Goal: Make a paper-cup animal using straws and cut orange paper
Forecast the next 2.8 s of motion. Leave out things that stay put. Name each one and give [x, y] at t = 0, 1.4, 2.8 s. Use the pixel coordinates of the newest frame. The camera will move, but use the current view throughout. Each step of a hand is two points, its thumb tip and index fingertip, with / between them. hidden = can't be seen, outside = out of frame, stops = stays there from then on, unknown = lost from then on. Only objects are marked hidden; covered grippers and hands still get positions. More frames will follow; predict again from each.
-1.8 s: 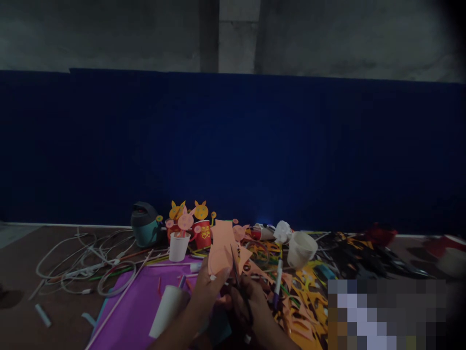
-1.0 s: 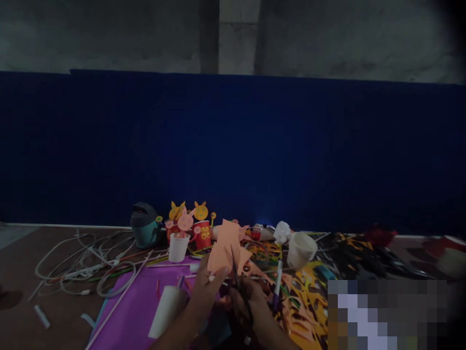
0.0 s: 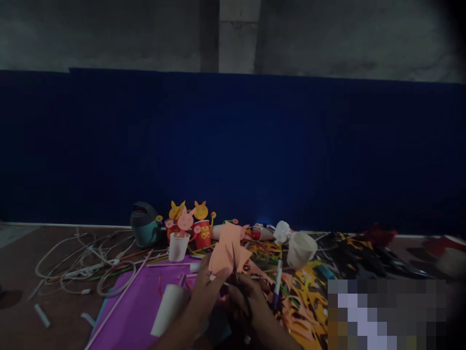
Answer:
right hand: [230, 288]/[223, 285] [228, 287]/[226, 287] [230, 284]/[230, 294]

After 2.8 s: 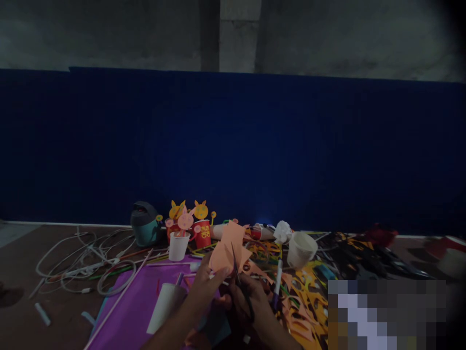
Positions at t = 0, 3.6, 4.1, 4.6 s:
orange paper piece: [228, 249] [229, 255] [227, 261] [224, 262]
left hand: [229, 266]/[229, 252] [224, 268]/[222, 255] [223, 266]/[218, 247] [221, 264]/[221, 250]

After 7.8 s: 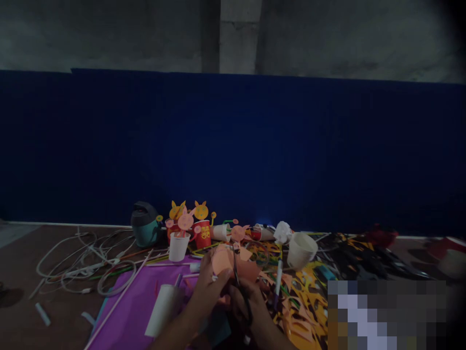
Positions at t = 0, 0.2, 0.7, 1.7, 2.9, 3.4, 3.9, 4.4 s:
left hand: [225, 268]/[224, 253] [226, 269]/[224, 253] [226, 269]/[227, 259] [227, 270]/[228, 257] [225, 269]/[229, 260] [219, 262]/[218, 268] [227, 266]/[231, 266] [228, 267]/[231, 266]
right hand: [230, 287]/[229, 298] [231, 286]/[232, 300] [232, 289]/[228, 292] [235, 287]/[228, 282] [235, 285]/[230, 286] [232, 283]/[231, 294] [229, 288]/[227, 287] [230, 288]/[226, 283]

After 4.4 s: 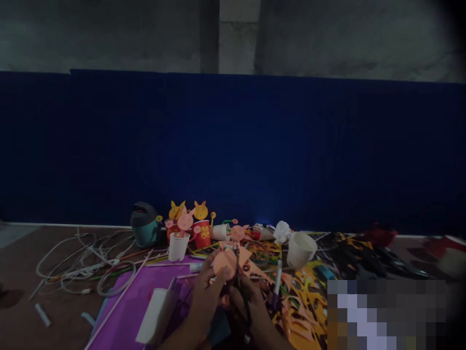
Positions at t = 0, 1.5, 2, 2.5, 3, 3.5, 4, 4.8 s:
left hand: [228, 267]/[231, 265] [223, 264]/[223, 250] [225, 264]/[226, 255] stops
right hand: [229, 288]/[225, 283] [227, 288]/[230, 299] stops

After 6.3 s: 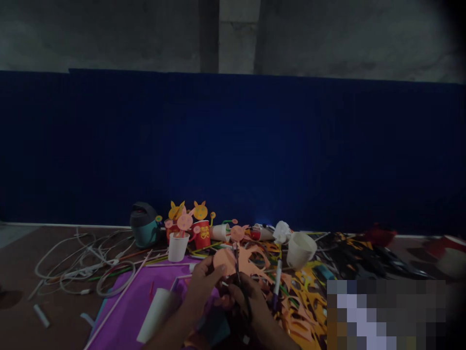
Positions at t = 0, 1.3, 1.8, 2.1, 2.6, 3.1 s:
black-handled scissors: [238, 279] [237, 278] [248, 272] [254, 279] [252, 280] [250, 283]
orange paper piece: [224, 262] [222, 262] [232, 270] [221, 267] [211, 311] [211, 311]
left hand: [227, 266]/[226, 269] [225, 266]/[222, 271] [228, 267]/[223, 275] [215, 263]/[213, 271] [204, 282]/[208, 286] [200, 295]/[211, 295]
right hand: [229, 284]/[226, 287] [227, 285]/[230, 294] [239, 272]/[243, 282] [244, 268]/[245, 273] [244, 270]/[245, 275] [243, 273]/[244, 275]

